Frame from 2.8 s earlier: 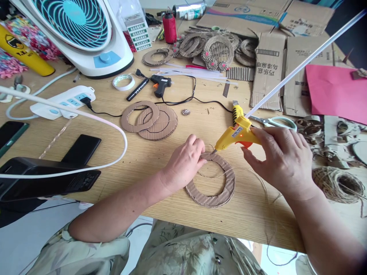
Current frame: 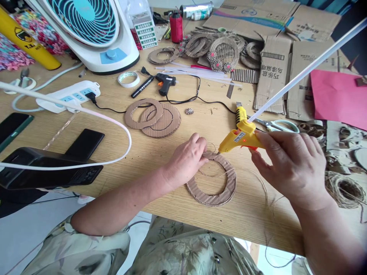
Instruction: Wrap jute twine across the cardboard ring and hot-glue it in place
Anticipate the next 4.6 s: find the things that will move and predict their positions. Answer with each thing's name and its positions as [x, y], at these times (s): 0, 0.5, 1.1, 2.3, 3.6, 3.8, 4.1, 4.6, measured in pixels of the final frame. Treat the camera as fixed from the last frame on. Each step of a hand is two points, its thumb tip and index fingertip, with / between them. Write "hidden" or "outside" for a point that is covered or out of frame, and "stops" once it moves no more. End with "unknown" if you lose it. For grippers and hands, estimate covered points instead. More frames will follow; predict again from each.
yellow hot glue gun: [243, 136] [245, 137] [240, 135] [244, 135] [245, 140] [255, 135] [256, 124] [250, 124]
left hand: [204, 160]/[204, 154] [205, 160]/[204, 154] [205, 160]/[204, 154] [205, 159]/[204, 153] [205, 159]/[204, 153] [205, 160]/[204, 153] [216, 157]/[213, 156] [227, 178]/[234, 174]
right hand: [255, 148]/[257, 133] [255, 149]/[258, 133] [253, 148]/[255, 132] [256, 149]/[258, 132] [262, 152]/[260, 133] [263, 148]/[267, 130] [257, 138]/[265, 124] [245, 150]/[241, 138]

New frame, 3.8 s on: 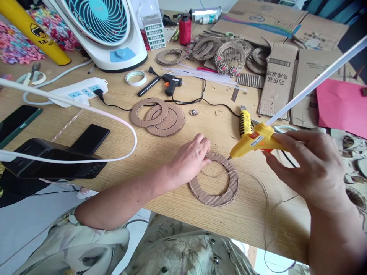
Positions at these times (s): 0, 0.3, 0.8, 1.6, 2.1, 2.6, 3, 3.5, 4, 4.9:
yellow hot glue gun: [259, 139] [260, 128] [254, 128] stops
jute twine strand: [264, 186] [265, 189] [263, 187] [230, 164] [229, 166] [229, 167] [229, 167] [230, 172] [230, 173] [234, 169]
left hand: [208, 161]/[207, 154] [219, 158]/[216, 157] [229, 179]/[236, 176] [215, 159]/[219, 156] [215, 161]/[217, 158] [214, 160]/[220, 157] [215, 160]/[223, 158] [214, 161]/[224, 158] [212, 160]/[220, 157] [219, 176]/[231, 160]
right hand: [266, 152]/[271, 134] [260, 142]/[268, 129] [247, 153]/[244, 141] [236, 168]/[233, 167] [235, 168]/[233, 169] [236, 168]/[233, 170] [237, 168]/[233, 170] [237, 168]/[233, 170] [236, 169]/[234, 170] [237, 168]/[233, 167]

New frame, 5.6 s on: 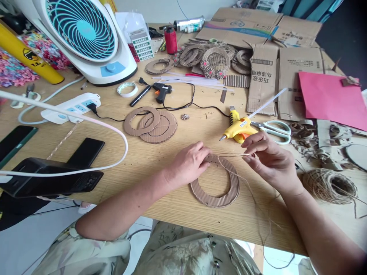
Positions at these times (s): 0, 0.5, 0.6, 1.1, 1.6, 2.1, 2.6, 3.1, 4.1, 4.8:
yellow hot glue gun: [243, 127] [243, 127] [243, 127] [243, 127] [243, 127] [243, 127] [246, 126] [240, 132] [233, 137] [234, 137]
jute twine strand: [232, 156] [237, 152] [236, 152] [221, 162] [216, 158] [224, 177] stops
left hand: [206, 163]/[210, 156] [207, 169]/[204, 159] [206, 167]/[203, 159] [216, 154]/[213, 159] [206, 157]/[210, 158] [201, 153]/[212, 155] [204, 163]/[202, 158] [204, 169]/[203, 157] stops
right hand: [244, 159]/[247, 158] [253, 151]/[255, 149] [253, 151]/[254, 149] [227, 171]/[217, 168] [232, 158]/[225, 147] [241, 142]/[249, 127] [246, 143]/[254, 126] [242, 146]/[253, 129] [242, 149]/[245, 134] [246, 150]/[246, 133]

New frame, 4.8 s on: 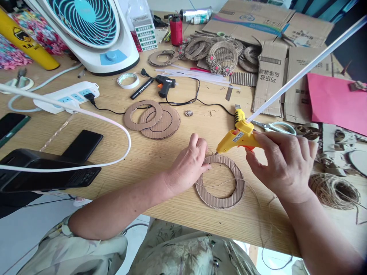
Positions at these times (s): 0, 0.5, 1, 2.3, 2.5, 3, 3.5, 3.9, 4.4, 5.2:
yellow hot glue gun: [241, 137] [241, 137] [241, 137] [240, 138] [242, 137] [243, 137] [242, 138] [241, 137] [241, 137] [251, 125]
right hand: [252, 151]/[254, 134] [252, 151]/[254, 133] [252, 150]/[256, 134] [253, 151]/[255, 135] [254, 151]/[257, 134] [254, 151]/[256, 132] [255, 151]/[257, 132] [253, 151]/[254, 131] [255, 149]/[256, 132] [253, 141]/[259, 124]

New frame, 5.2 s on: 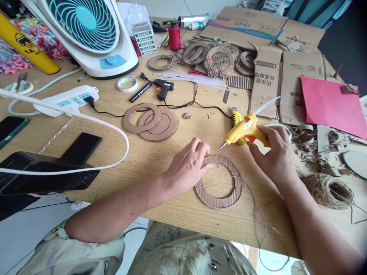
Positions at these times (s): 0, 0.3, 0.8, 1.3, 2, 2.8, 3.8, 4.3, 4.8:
jute twine strand: [226, 178] [226, 179] [221, 162] stops
left hand: [209, 164]/[208, 156] [201, 154]/[210, 153] [213, 163]/[216, 161] [205, 163]/[210, 163] [205, 163]/[207, 166] [206, 162]/[209, 164] [205, 160]/[213, 157] [207, 162]/[214, 161] [205, 161]/[211, 163]
right hand: [249, 143]/[255, 126] [244, 141]/[250, 127] [223, 162]/[218, 158] [228, 159]/[224, 160] stops

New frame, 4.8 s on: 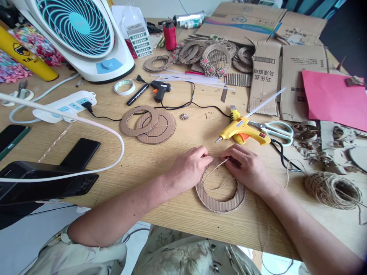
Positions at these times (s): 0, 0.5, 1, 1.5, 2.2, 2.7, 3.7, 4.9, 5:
yellow hot glue gun: [241, 126] [241, 126] [241, 126] [241, 126] [241, 126] [241, 126] [242, 132] [237, 136] [237, 136]
jute twine strand: [220, 163] [221, 163] [221, 162] [218, 157] [214, 165] [223, 178] [226, 178] stops
left hand: [204, 162]/[210, 164] [200, 158]/[208, 159] [219, 166]/[214, 166] [199, 162]/[205, 159] [206, 159]/[207, 159] [204, 159]/[207, 161] [206, 169]/[203, 160] stops
right hand: [226, 158]/[223, 160] [227, 158]/[223, 159] [226, 160]/[223, 160] [229, 159]/[225, 150] [221, 165]/[211, 155] [240, 142]/[248, 128] [248, 150]/[254, 128] [246, 150]/[251, 136] [247, 150]/[252, 136]

